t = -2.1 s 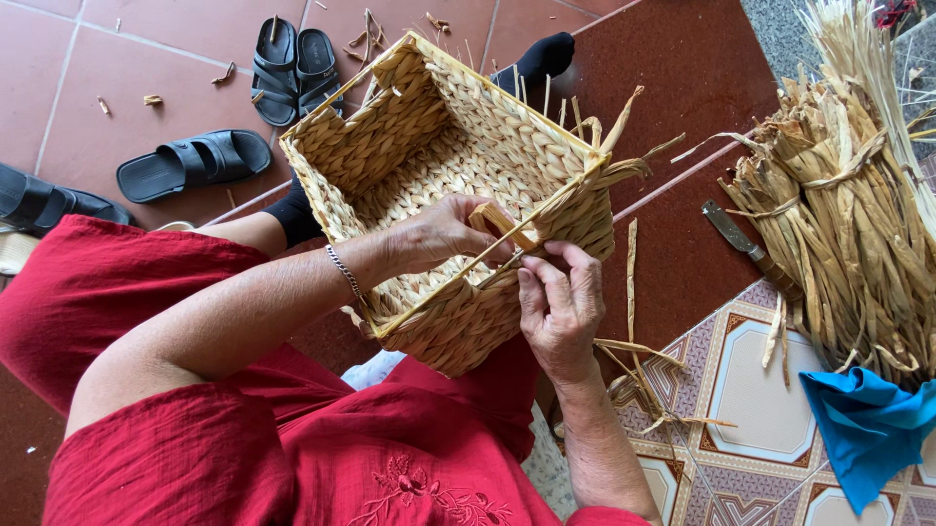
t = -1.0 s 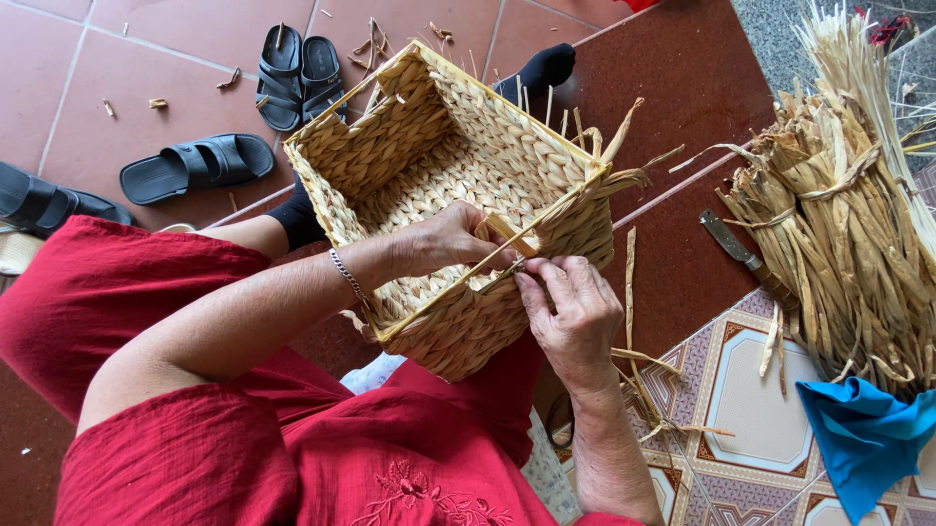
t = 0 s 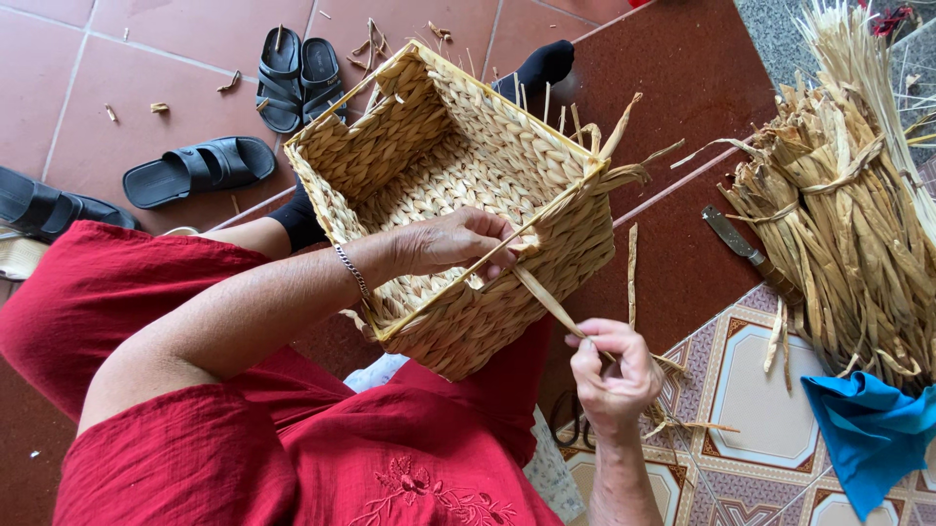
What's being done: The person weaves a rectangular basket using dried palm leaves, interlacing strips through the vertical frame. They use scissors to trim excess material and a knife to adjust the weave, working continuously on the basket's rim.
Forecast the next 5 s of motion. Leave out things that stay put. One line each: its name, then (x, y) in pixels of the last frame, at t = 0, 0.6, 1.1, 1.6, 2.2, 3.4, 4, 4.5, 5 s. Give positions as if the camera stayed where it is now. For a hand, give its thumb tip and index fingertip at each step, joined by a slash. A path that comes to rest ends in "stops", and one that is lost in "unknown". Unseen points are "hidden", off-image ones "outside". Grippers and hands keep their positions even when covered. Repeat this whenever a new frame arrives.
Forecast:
dried palm leaf weaving strip: (548, 300) (539, 287) (518, 280) (541, 280) (487, 227) (498, 232) (498, 236) (504, 240) (506, 237)
left hand: (513, 257)/(511, 259) (465, 297)/(449, 229) (469, 289)/(444, 278) (455, 221)/(473, 240) (470, 200)/(484, 188) (507, 241)/(510, 231) (506, 247)/(511, 247) (507, 255)/(515, 246) (518, 254)/(514, 247)
right hand: (588, 339)/(596, 343) (562, 289)/(541, 295) (514, 305)/(523, 324) (569, 292)/(523, 266) (543, 262)/(547, 244) (495, 307)/(522, 262) (494, 306)/(527, 261) (521, 266)/(535, 256) (522, 267)/(537, 255)

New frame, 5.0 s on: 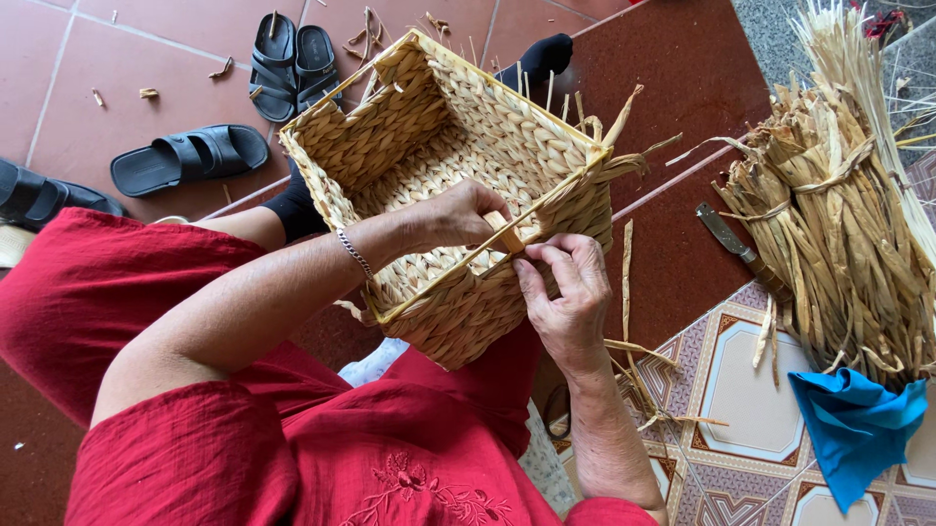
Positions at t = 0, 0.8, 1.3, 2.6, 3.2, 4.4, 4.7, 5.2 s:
dried palm leaf weaving strip: (503, 231) (531, 302) (516, 279) (497, 252) (473, 222) (495, 240) (496, 241) (500, 247)
left hand: (514, 248)/(510, 241) (468, 218)/(491, 214) (474, 281)/(445, 273) (481, 251)/(503, 236) (444, 218)/(466, 114) (488, 252)/(503, 234) (497, 256)/(505, 242) (494, 260)/(503, 252)
right hand: (519, 260)/(534, 249) (554, 341)/(563, 351) (514, 285)/(520, 313) (504, 267)/(508, 253) (505, 293)/(504, 266) (489, 302)/(508, 265) (488, 303)/(508, 270) (491, 303)/(516, 267)

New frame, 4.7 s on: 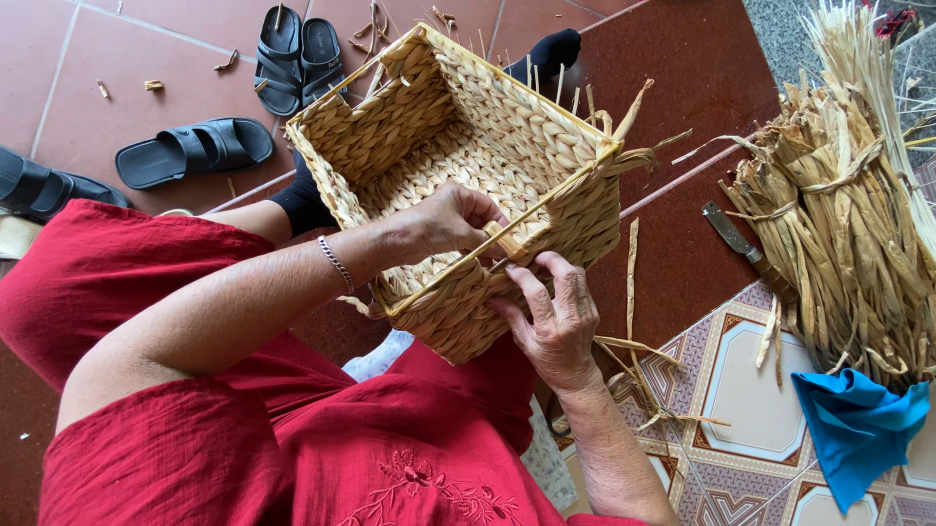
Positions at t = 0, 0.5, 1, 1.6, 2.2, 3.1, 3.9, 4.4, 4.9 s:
dried palm leaf weaving strip: (502, 238) (506, 244) (504, 245) (517, 287) (499, 252) (489, 240) (483, 248) (471, 245) (498, 247)
left hand: (502, 253)/(510, 239) (499, 257)/(508, 249) (503, 259)/(516, 246) (466, 291)/(446, 269) (469, 283)/(472, 242) (496, 218)/(488, 240) (472, 246)/(484, 242) (467, 255)/(466, 246) (482, 241)/(491, 236)
right hand: (493, 300)/(514, 267) (496, 300)/(522, 265) (508, 265)/(520, 268) (535, 314)/(546, 325) (512, 280)/(511, 270) (548, 278)/(547, 275) (535, 276)/(519, 250) (520, 290)/(498, 266) (518, 286)/(502, 266)

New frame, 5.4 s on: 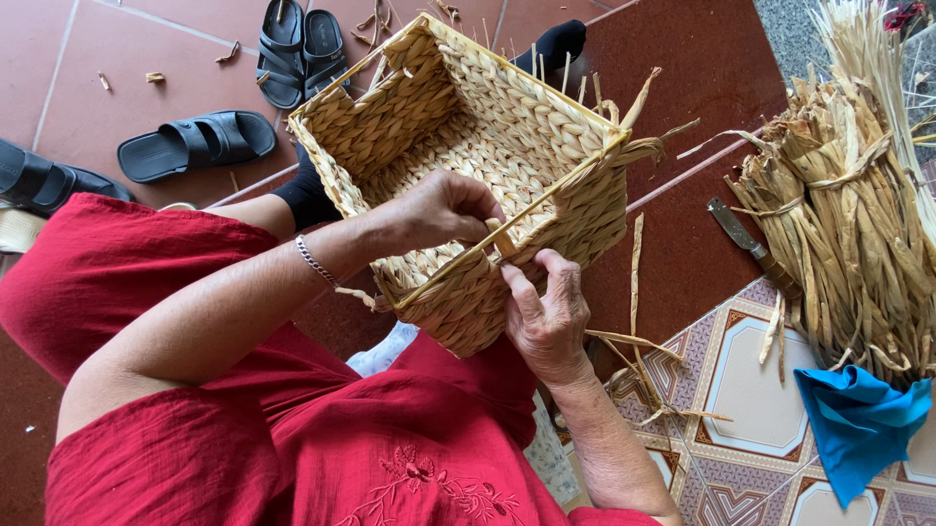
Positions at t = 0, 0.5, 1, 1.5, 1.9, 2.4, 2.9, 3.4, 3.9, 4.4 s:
dried palm leaf weaving strip: (500, 238) (499, 249) (499, 257) (495, 257) (508, 273) (501, 282) (493, 246) (492, 242) (487, 248) (486, 253)
left hand: (489, 234)/(498, 228) (495, 253)/(503, 247) (486, 255)/(508, 257) (488, 254)/(503, 251) (464, 222)/(485, 203) (465, 272)/(452, 268) (455, 231)/(483, 231) (485, 236)/(496, 233) (467, 254)/(486, 247) (464, 245)/(480, 239)
right hand: (520, 284)/(508, 262) (527, 286)/(515, 266) (510, 274)/(521, 263) (501, 270)/(516, 265) (523, 284)/(528, 287) (501, 308)/(508, 309) (501, 258)/(503, 241) (521, 262)/(518, 245) (489, 277)/(515, 274) (484, 275)/(514, 277)

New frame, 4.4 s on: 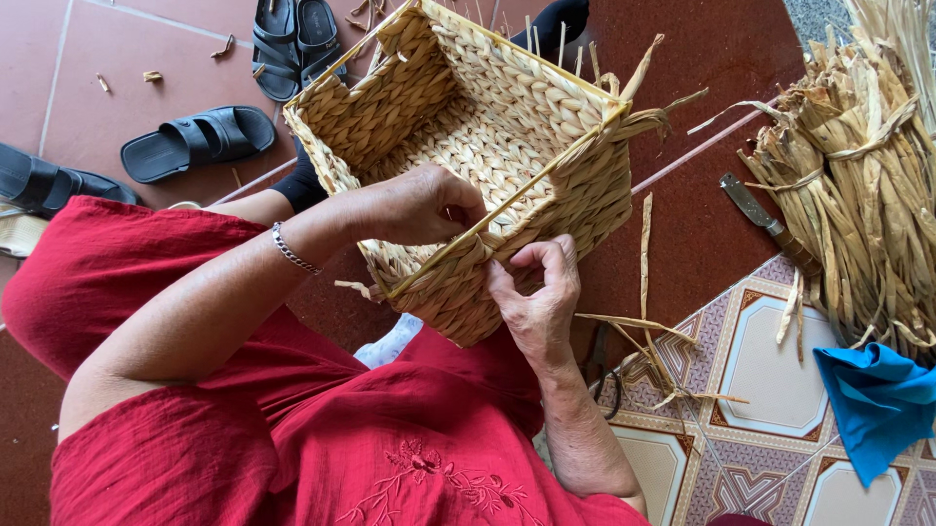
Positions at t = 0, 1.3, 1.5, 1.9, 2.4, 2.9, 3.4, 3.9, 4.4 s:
dried palm leaf weaving strip: (490, 241) (489, 246) (489, 251) (489, 257) (489, 267) (489, 266) hidden hidden hidden
left hand: (467, 234)/(483, 227) (485, 245)/(484, 248) (469, 243)/(486, 244) (465, 225)/(483, 208) (468, 260)/(484, 224) (482, 260)/(465, 256) (482, 210)/(478, 205) (417, 109)/(403, 103) (354, 187)/(336, 150)
right hand: (489, 263)/(519, 265) (495, 267)/(506, 254) (489, 271)/(506, 256) (495, 265)/(502, 266) (485, 278)/(506, 284) (479, 271)/(493, 290) (497, 282)/(508, 292) (553, 231)/(584, 194) (568, 232)/(589, 205)

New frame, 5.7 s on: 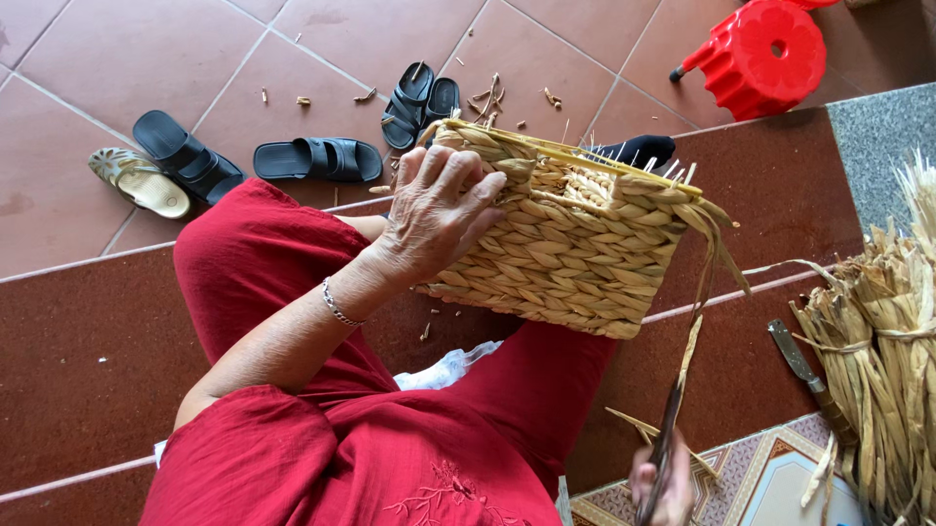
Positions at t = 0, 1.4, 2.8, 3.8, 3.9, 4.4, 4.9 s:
woven rectangular basket: (548, 229) (546, 225) (510, 228) (377, 217) (389, 214) (498, 257) (526, 245)
dark metal scissors: (663, 450) (564, 252) (615, 430) (630, 424) (630, 424) hidden hidden
left hand: (497, 219)/(497, 180) (509, 215)/(502, 207) (438, 222)/(389, 141) (232, 198)/(222, 137) (206, 176)/(216, 129) (351, 195)/(373, 186) (405, 225)/(382, 163)
right hand: (681, 426)/(656, 407) (552, 282)/(564, 219) (599, 437)/(631, 420) (509, 213)/(527, 194) (524, 212)/(540, 195) (607, 260)/(647, 249) (638, 237)/(687, 213)

